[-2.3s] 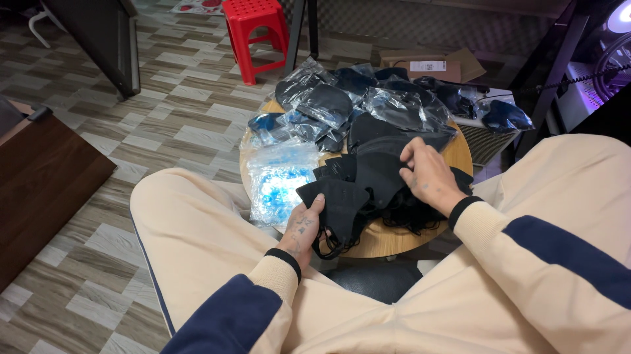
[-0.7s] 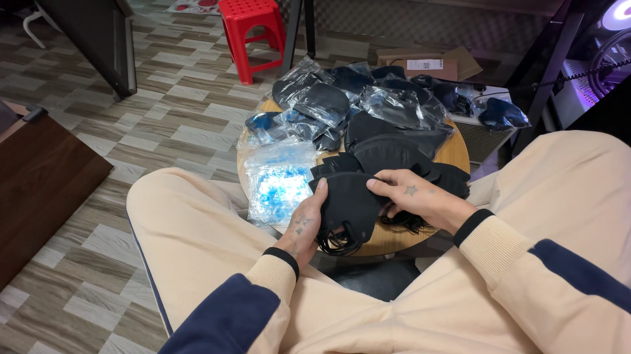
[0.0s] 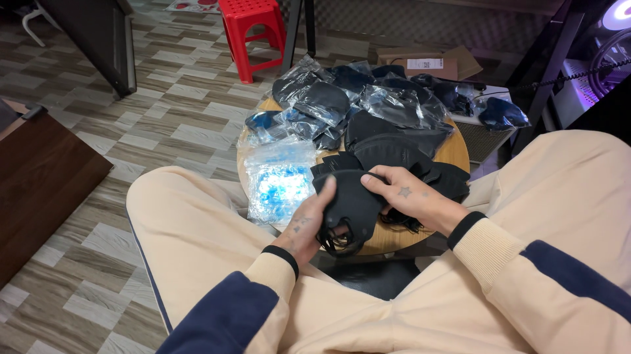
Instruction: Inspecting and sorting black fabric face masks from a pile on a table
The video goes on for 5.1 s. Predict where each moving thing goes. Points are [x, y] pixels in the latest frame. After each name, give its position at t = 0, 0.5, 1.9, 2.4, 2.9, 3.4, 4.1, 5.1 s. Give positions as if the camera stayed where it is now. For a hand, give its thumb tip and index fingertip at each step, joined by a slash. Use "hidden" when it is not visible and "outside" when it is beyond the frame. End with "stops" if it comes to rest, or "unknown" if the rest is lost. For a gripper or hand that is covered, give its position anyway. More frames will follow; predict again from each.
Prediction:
stack of black face masks: [350, 205] [333, 202] [331, 201] [335, 205] [343, 205] [343, 199] [332, 202] [334, 202]
black fabric face mask: [386, 153] [386, 153] [392, 156] [340, 197] [345, 200] hidden hidden hidden
left hand: [335, 170]/[348, 180] [312, 184]/[313, 192] [308, 185]/[309, 192] [336, 177]/[335, 182] [327, 166]/[333, 181] [304, 163]/[325, 157] [313, 185]/[314, 194] [318, 183]/[321, 192]
right hand: [362, 179]/[359, 188] [390, 175]/[392, 169] [423, 143]/[421, 140] [362, 179]/[367, 177] [367, 182]/[372, 177] [365, 177]/[363, 192] [382, 175]/[383, 171] [400, 164]/[402, 157]

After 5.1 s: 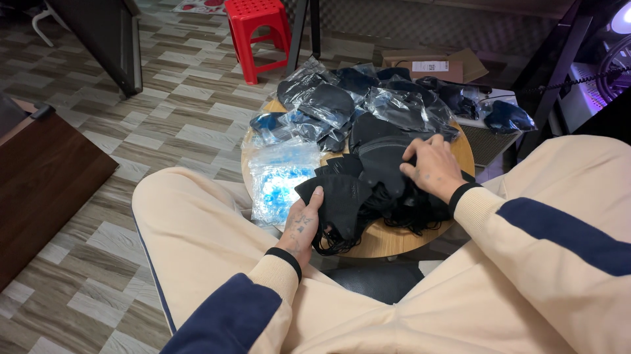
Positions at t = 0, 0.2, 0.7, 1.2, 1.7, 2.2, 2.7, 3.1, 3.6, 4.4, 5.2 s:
stack of black face masks: [337, 205] [338, 206] [334, 202] [339, 207] [349, 206] [350, 205] [351, 204] [342, 206] [337, 203] stops
black fabric face mask: [386, 162] [389, 164] [398, 157] [350, 194] [352, 200] hidden hidden hidden hidden hidden hidden
left hand: [321, 185]/[324, 193] [322, 185]/[326, 193] [317, 186]/[318, 192] [334, 178]/[333, 182] [334, 171]/[342, 184] [331, 170]/[340, 186] [311, 165]/[337, 161] [327, 185]/[328, 193] [320, 187]/[318, 193] stops
right hand: [404, 167]/[406, 160] [411, 160]/[415, 148] [431, 137]/[427, 134] [376, 178]/[377, 173] [372, 185]/[378, 185] [368, 182]/[366, 193] [366, 179]/[361, 192] [374, 179]/[375, 182] [388, 184]/[389, 180] [410, 161]/[409, 154] [415, 143]/[414, 138]

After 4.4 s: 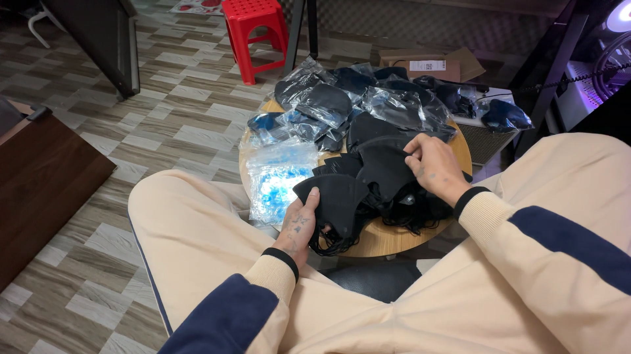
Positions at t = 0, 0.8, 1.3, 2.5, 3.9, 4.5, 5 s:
black fabric face mask: [386, 164] [389, 155] [346, 193] hidden hidden hidden hidden
black fabric face mask: hidden hidden hidden [387, 157] [387, 157] [388, 164] [365, 176]
left hand: [315, 186]/[316, 192] [315, 184]/[313, 189] [328, 177]/[330, 181] [314, 165]/[335, 167] [321, 183]/[322, 189] [320, 183]/[319, 189] [315, 180]/[312, 185]
right hand: [408, 160]/[406, 153] [413, 142]/[412, 137] [367, 176]/[368, 171] [368, 180]/[363, 193] [397, 179]/[397, 172] [416, 157]/[417, 153] [390, 159]/[384, 154]

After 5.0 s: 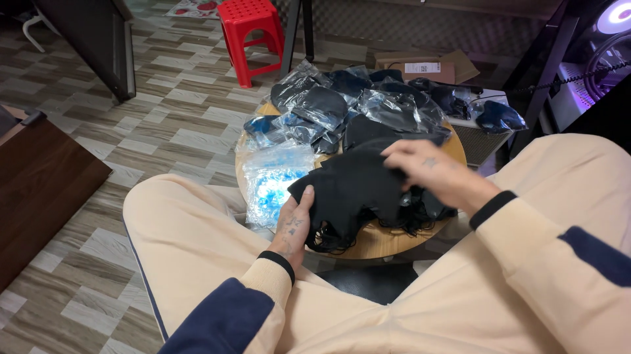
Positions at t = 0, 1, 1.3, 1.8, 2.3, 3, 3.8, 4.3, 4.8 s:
stack of black face masks: [330, 206] [344, 212] [345, 208] [352, 208] [367, 176] [389, 171] [388, 174] [387, 172] [395, 121]
black fabric face mask: [361, 179] [347, 205] hidden hidden hidden hidden hidden hidden hidden
clear plastic bag: [276, 185] [276, 185] [276, 185] [276, 185] [276, 185] [276, 185] [283, 184] [281, 174] [309, 159]
left hand: [312, 183]/[309, 188] [327, 178]/[334, 189] [317, 172]/[335, 179] [317, 173]/[334, 171] [335, 165]/[334, 163] [268, 188]/[242, 181] [260, 178]/[253, 174] [276, 155]/[273, 156] [315, 148]/[306, 143]
right hand: [387, 161]/[380, 157] [367, 192]/[371, 184] [365, 187]/[363, 199] [366, 186]/[364, 196] [368, 175]/[369, 171] [394, 166]/[395, 164] [394, 170]/[399, 166] [394, 169]/[395, 164] [397, 120]/[399, 113]

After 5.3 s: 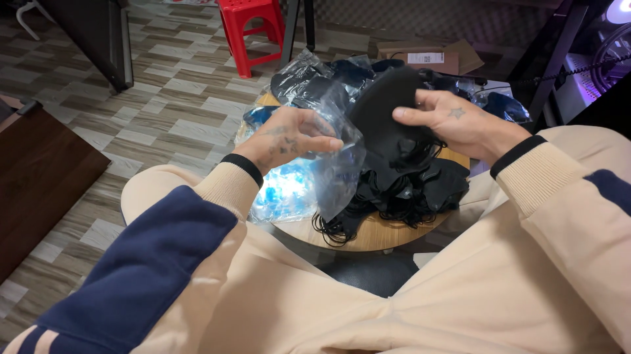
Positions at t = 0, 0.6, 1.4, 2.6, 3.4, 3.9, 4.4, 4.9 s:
stack of black face masks: [387, 116] [366, 145] [366, 147] [345, 102] [408, 66] hidden hidden hidden
clear plastic bag: [328, 152] [340, 154] [360, 140] [346, 96] [403, 65] hidden hidden hidden
left hand: [344, 149]/[333, 137] [354, 144]/[346, 139] [340, 116]/[307, 89] [317, 95]/[325, 102] [359, 135]/[358, 120] [296, 159]/[295, 157] [285, 166]/[287, 165] [295, 168]/[295, 167]
right hand: [391, 117]/[383, 102] [368, 145]/[372, 137] [376, 147]/[386, 151] [371, 155]/[365, 156] [447, 86]/[451, 79] unknown

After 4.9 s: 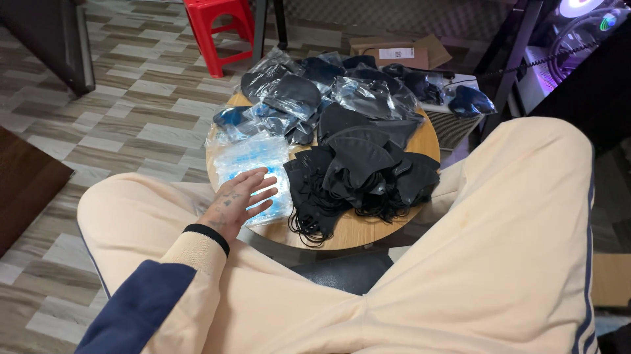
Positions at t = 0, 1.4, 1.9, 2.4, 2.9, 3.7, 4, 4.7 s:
black fabric face mask: [359, 152] [359, 152] [359, 152] [359, 152] [350, 156] [309, 205] [297, 207] [297, 208]
left hand: [263, 172]/[265, 170] [271, 175]/[268, 203] [281, 185]/[279, 205] [286, 188]/[284, 208] [287, 188]/[285, 209] [323, 194]/[322, 196] [301, 194]/[291, 200] [298, 194]/[291, 201]
right hand: [566, 136]/[563, 132] [557, 112]/[557, 117] [368, 147]/[369, 128] [362, 175]/[366, 149] [364, 170]/[377, 147] [331, 183]/[324, 184] [360, 162]/[354, 152] [367, 170]/[362, 163]

